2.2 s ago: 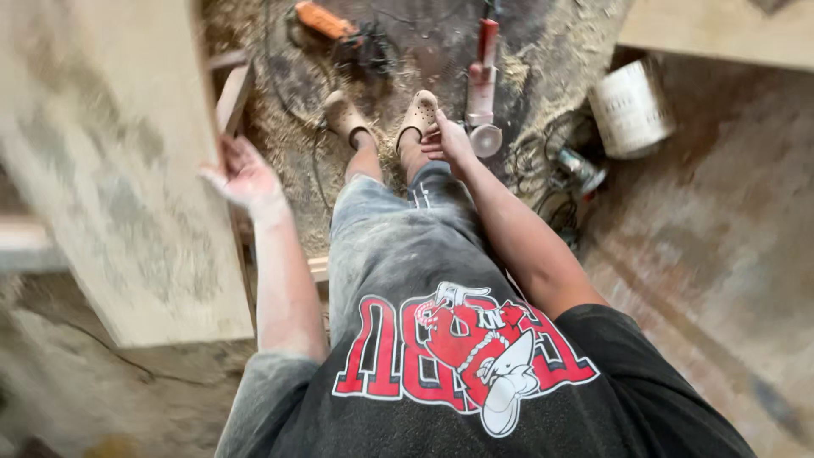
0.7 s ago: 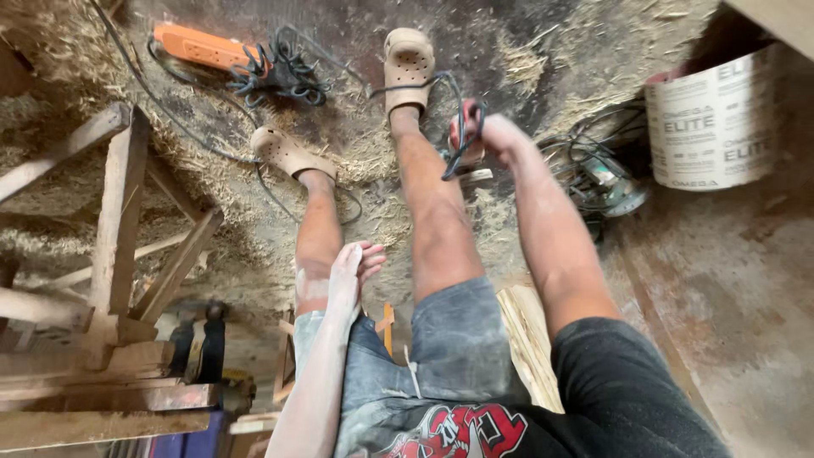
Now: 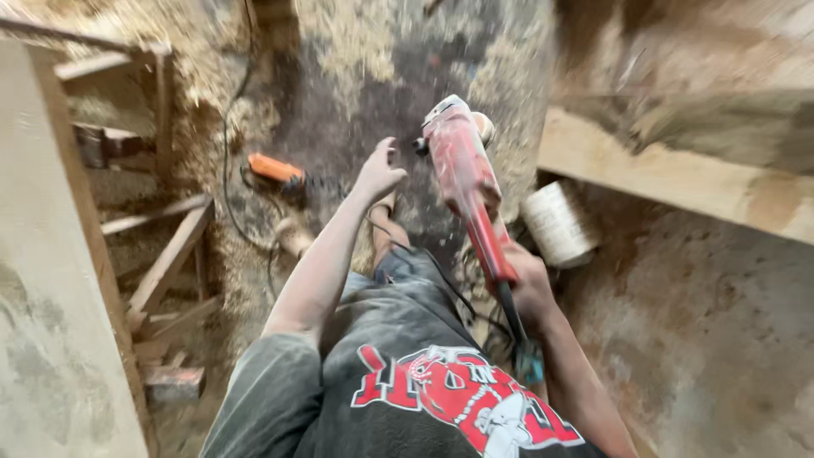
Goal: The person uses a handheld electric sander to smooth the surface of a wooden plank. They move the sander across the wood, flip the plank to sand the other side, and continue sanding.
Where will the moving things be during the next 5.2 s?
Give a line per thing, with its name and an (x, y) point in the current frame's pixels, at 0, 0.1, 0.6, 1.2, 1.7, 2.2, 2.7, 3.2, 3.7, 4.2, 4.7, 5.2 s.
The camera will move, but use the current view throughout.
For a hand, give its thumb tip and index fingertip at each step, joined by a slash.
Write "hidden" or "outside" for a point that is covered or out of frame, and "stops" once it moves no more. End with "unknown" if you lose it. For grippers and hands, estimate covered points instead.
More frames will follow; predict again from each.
red handheld electric disc sander: (463, 172) (476, 171) (402, 240) (31, 296) (33, 302) (62, 307) (82, 287) (59, 271) (25, 283) (51, 349) (78, 216) (37, 66)
left hand: (403, 167)/(394, 138) (423, 155)/(419, 118) (372, 208)/(365, 202) (8, 285)/(26, 291) (18, 311)/(36, 317) (50, 316)/(63, 319) (60, 321)/(63, 322) (2, 325)/(4, 317) outside (26, 380)/(34, 380) (47, 255)/(46, 255) outside/(11, 111)
right hand: (488, 280)/(493, 275) (512, 332)/(522, 327) (482, 363)/(492, 354) (218, 315)/(200, 313) (205, 301)/(184, 291) (198, 306)/(203, 289) (219, 276)/(222, 254) (198, 296)/(217, 281) (184, 319)/(198, 301) (161, 330)/(162, 310) (216, 209)/(221, 193) (198, 123)/(196, 126)

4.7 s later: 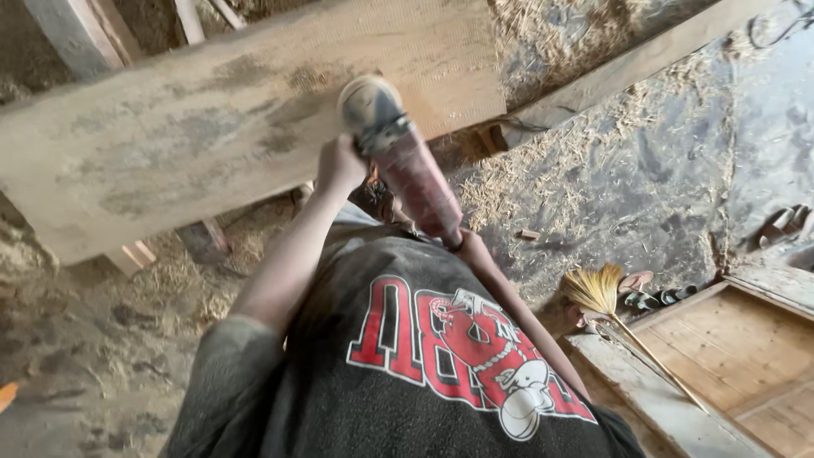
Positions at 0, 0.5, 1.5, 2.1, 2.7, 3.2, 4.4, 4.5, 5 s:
red handheld electric disc sander: (404, 163) (512, 141) (269, 189) (316, 174) (489, 120) (475, 92) (298, 152) (324, 142) (442, 118)
left hand: (367, 152)/(363, 147) (466, 101)/(467, 112) (215, 184)/(223, 193) (272, 161)/(271, 165) (447, 71)/(446, 77) (448, 48)/(441, 52) (247, 134)/(248, 140) (276, 125)/(276, 130) (401, 84)/(400, 91)
right hand: (442, 248)/(448, 242) (509, 236)/(510, 240) (340, 266)/(359, 260) (382, 262)/(390, 252) (490, 220)/(494, 221) (480, 206)/(484, 205) (363, 248)/(374, 242) (382, 246)/(396, 243) (471, 227)/(477, 227)

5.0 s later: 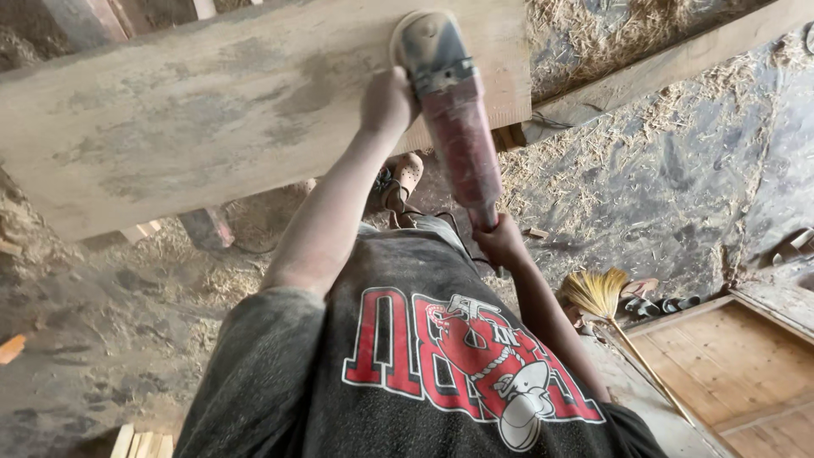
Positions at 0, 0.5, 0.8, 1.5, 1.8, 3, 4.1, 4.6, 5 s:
red handheld electric disc sander: (454, 121) (483, 114) (360, 118) (359, 138) (452, 129) (423, 126) (275, 158) (260, 159) (448, 131)
left hand: (413, 82)/(411, 90) (435, 54)/(437, 70) (305, 86)/(311, 103) (311, 112)/(314, 129) (413, 88)/(413, 95) (377, 100)/(380, 111) (233, 153)/(233, 162) (216, 153)/(217, 159) (405, 89)/(407, 100)
right hand: (475, 235)/(480, 235) (479, 228)/(480, 231) (408, 229)/(414, 231) (409, 247)/(415, 241) (464, 243)/(468, 242) (463, 237)/(466, 228) (361, 243)/(370, 228) (349, 247)/(354, 227) (463, 242)/(468, 239)

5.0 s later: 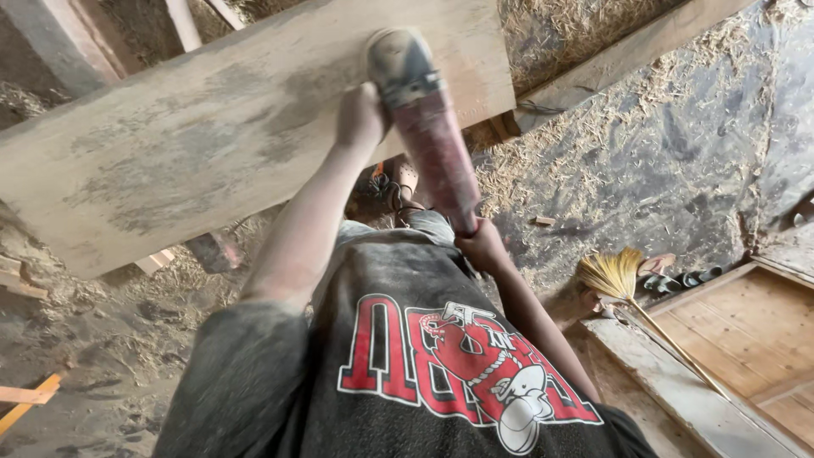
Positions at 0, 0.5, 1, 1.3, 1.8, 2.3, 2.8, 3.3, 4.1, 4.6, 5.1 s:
red handheld electric disc sander: (427, 131) (459, 109) (241, 171) (231, 153) (422, 58) (515, 38) (441, 40) (228, 116) (131, 183) (280, 151) (131, 189)
left hand: (380, 95)/(384, 105) (403, 65)/(409, 75) (195, 168)/(199, 174) (185, 150)/(183, 152) (367, 24)/(373, 30) outside outside/(387, 1) (167, 96)/(170, 96) (84, 184)/(91, 187) (215, 122)/(223, 130) (82, 188)/(86, 184)
right hand: (456, 238)/(461, 235) (475, 222)/(477, 225) (340, 240)/(347, 228) (338, 225)/(338, 204) (469, 177)/(474, 177) (517, 164)/(518, 162) (463, 167)/(465, 170) (307, 212)/(315, 217) (241, 254)/(251, 241) (328, 253)/(338, 252) (242, 248)/(258, 230)

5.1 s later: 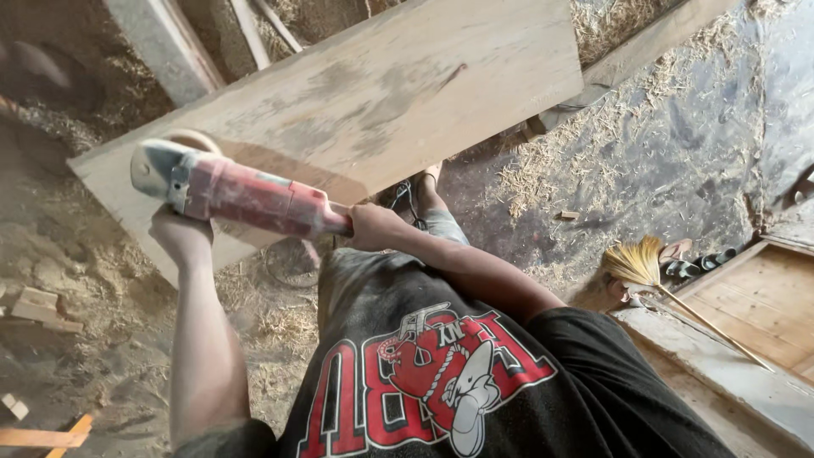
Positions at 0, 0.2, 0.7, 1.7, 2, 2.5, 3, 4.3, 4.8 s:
red handheld electric disc sander: (244, 195) (299, 166) (532, 55) (569, 26) (527, 30) (572, 39) (548, 40) (536, 44) (572, 42)
left hand: (195, 199)/(199, 195) (247, 167)/(253, 162) (497, 13)/(495, 18) outside outside outside outside/(521, 0) outside/(510, 10) outside
right hand: (348, 245)/(357, 228) (398, 225)/(397, 212) (553, 171)/(554, 170) (572, 143)/(572, 141) (553, 147)/(556, 148) (575, 153)/(577, 154) (568, 159)/(566, 156) (561, 161)/(560, 159) (576, 161)/(575, 160)

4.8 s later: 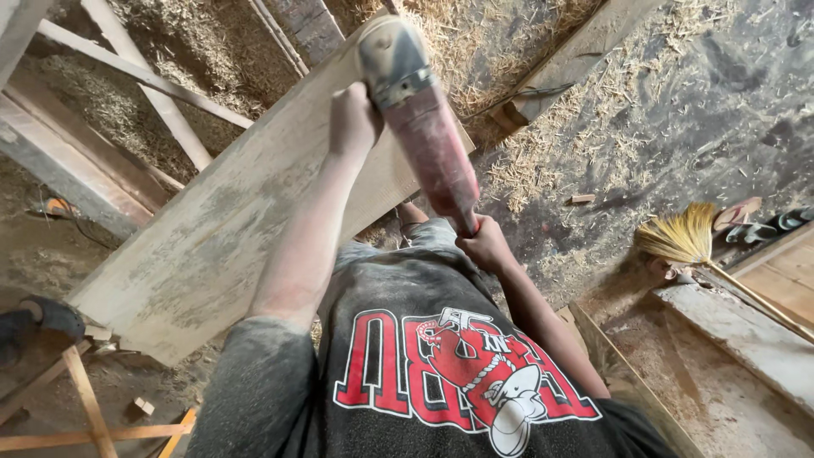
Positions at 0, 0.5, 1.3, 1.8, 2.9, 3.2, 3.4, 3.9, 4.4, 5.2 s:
red handheld electric disc sander: (424, 127) (411, 128) (392, 122) (294, 195) (370, 178) (397, 167) (333, 192) (194, 281) (243, 249) (419, 184)
left hand: (371, 95)/(374, 97) (357, 99)/(362, 102) (334, 88)/(333, 94) (236, 183)/(244, 187) (315, 155)/(322, 166) (336, 129)/(341, 134) (283, 185)/(275, 184) (145, 296)/(161, 289) (192, 255)/(200, 255) (353, 141)/(362, 143)
right hand: (459, 241)/(463, 236) (454, 239)/(458, 233) (439, 231)/(441, 232) (368, 273)/(375, 269) (424, 270)/(428, 271) (431, 265)/(433, 267) (406, 270)/(413, 268) (288, 323)/(294, 304) (328, 310)/(335, 297) (451, 277)/(449, 278)

